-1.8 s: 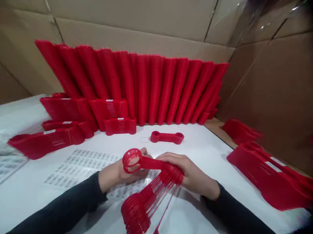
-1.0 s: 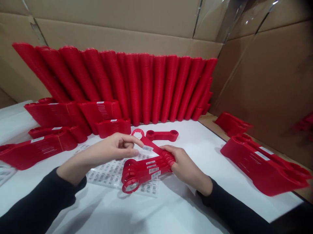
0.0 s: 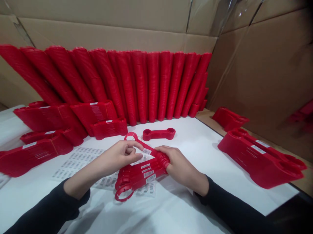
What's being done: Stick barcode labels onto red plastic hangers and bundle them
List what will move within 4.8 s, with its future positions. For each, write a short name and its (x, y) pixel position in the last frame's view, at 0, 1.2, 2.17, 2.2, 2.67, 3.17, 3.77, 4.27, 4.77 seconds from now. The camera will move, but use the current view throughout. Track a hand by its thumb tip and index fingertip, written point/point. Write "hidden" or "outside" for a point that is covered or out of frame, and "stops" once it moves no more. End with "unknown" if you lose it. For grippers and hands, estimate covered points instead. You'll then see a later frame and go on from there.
bundle of red plastic hangers: (143, 171) (140, 178) (145, 161) (145, 161) (142, 178) (140, 191) (142, 175) (144, 167) (146, 167)
sheet of barcode labels: (105, 170) (105, 170) (105, 170) (105, 170) (105, 170) (102, 172) (106, 164) (104, 162) (104, 162)
white barcode label: (147, 151) (144, 151) (150, 146) (150, 146) hidden hidden hidden hidden hidden
left hand: (145, 154)/(145, 154) (148, 154)/(141, 154) (132, 135)/(131, 130) (132, 135)/(132, 129) (120, 170)/(135, 160) (142, 166)/(145, 166) (142, 154)/(142, 156) (136, 149)/(139, 147) (145, 150)/(145, 148)
right hand: (165, 162)/(150, 155) (161, 168)/(143, 159) (165, 156)/(153, 145) (166, 155)/(153, 144) (159, 163)/(148, 154) (152, 175)/(141, 166) (157, 162)/(146, 153) (164, 159)/(149, 150) (167, 159)/(152, 149)

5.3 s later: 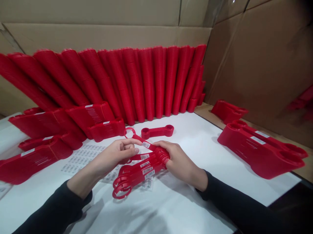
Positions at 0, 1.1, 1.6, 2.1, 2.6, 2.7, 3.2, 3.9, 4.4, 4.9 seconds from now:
bundle of red plastic hangers: (144, 167) (140, 188) (139, 186) (138, 187) (138, 189) (138, 189) (139, 187) (139, 171) (141, 183) (138, 178)
left hand: (142, 149)/(142, 147) (135, 191)/(132, 188) (130, 187)/(127, 188) (127, 181)/(125, 188) (125, 188)/(127, 187) (125, 186)/(126, 188) (127, 192)/(131, 187) (120, 139)/(121, 139) (123, 139)/(129, 135) (137, 153)/(141, 154)
right hand: (164, 158)/(148, 149) (150, 172)/(138, 165) (151, 167)/(138, 158) (152, 169)/(138, 159) (150, 171)/(138, 160) (150, 172)/(138, 160) (152, 170)/(140, 158) (155, 154)/(145, 140) (143, 165)/(134, 153) (156, 160)/(143, 140)

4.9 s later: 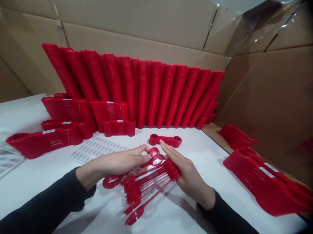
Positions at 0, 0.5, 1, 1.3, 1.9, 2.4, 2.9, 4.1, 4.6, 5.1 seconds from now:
bundle of red plastic hangers: (149, 179) (146, 187) (155, 175) (160, 188) (166, 185) (197, 136) (189, 125) (164, 124) (160, 132) (159, 132)
sheet of barcode labels: (111, 157) (111, 157) (111, 157) (111, 157) (109, 165) (109, 204) (105, 174) (102, 173) stops
left hand: (153, 155)/(152, 158) (158, 164)/(161, 164) (151, 197)/(155, 171) (148, 208)/(151, 179) (137, 175)/(136, 159) (125, 182)/(131, 170) (134, 161)/(142, 153) (159, 122)/(157, 107) (154, 135)/(154, 133) (152, 132)/(151, 130)
right hand: (166, 166)/(160, 144) (162, 170)/(154, 157) (172, 168)/(166, 160) (173, 184)/(163, 173) (179, 174)/(173, 172) (184, 139)/(180, 133) (182, 136)/(180, 132) (166, 129)/(166, 131) (162, 130)/(162, 130) (163, 131)/(163, 132)

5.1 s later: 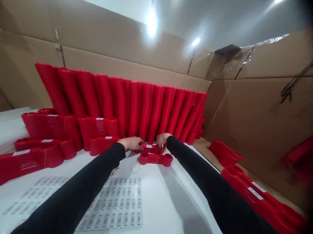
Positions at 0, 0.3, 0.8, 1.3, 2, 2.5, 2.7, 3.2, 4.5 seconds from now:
bundle of red plastic hangers: (156, 159) (156, 159) (157, 160) (152, 159) (151, 169) (146, 177) (146, 177) (148, 174) (146, 170)
sheet of barcode labels: (82, 203) (82, 203) (82, 203) (82, 203) (82, 203) (82, 203) (78, 212) hidden (59, 223)
left hand: (143, 149)/(143, 146) (145, 148)/(143, 146) (146, 165)/(149, 163) (145, 159)/(149, 145) (133, 188)/(134, 185) (136, 184)/(139, 178) (139, 184)/(139, 183) unknown
right hand: (154, 148)/(155, 149) (157, 145)/(158, 146) (167, 160)/(169, 161) (163, 170)/(156, 172) (148, 184)/(143, 178) (146, 197)/(148, 196) (145, 195)/(147, 196) (147, 190)/(145, 188) (146, 189)/(143, 190)

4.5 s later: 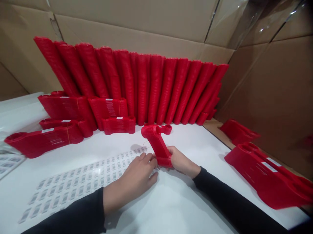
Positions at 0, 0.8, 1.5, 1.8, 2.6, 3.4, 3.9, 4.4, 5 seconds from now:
bundle of red plastic hangers: (158, 146) (159, 143) (159, 146) (158, 145) (157, 146) (157, 148) (156, 150) (157, 152) (156, 153)
sheet of barcode labels: (90, 182) (89, 182) (97, 180) stops
left hand: (155, 172)/(158, 171) (151, 152)/(149, 155) (149, 154)/(152, 152) (151, 155)/(152, 151) (164, 158)/(159, 160) (156, 158)/(156, 156) (158, 161)/(159, 155) (155, 157)/(158, 154) (154, 157)/(157, 154)
right hand: (159, 161)/(156, 162) (163, 159)/(158, 157) (170, 157)/(164, 158) (169, 157)/(164, 158) (171, 157)/(164, 157) (172, 158)/(165, 157) stops

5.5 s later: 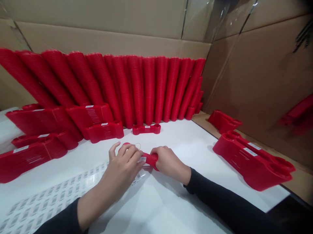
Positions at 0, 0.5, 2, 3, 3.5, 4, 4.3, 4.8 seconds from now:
left hand: (141, 160)/(143, 157) (142, 163)/(144, 158) (137, 161)/(142, 165) (140, 167)/(147, 168) (142, 165)/(145, 165) (138, 164)/(141, 165) (139, 164)/(140, 165) (139, 164)/(143, 162)
right hand: (159, 162)/(152, 162) (160, 163)/(152, 163) (158, 164)/(154, 165) (157, 168)/(151, 165) stops

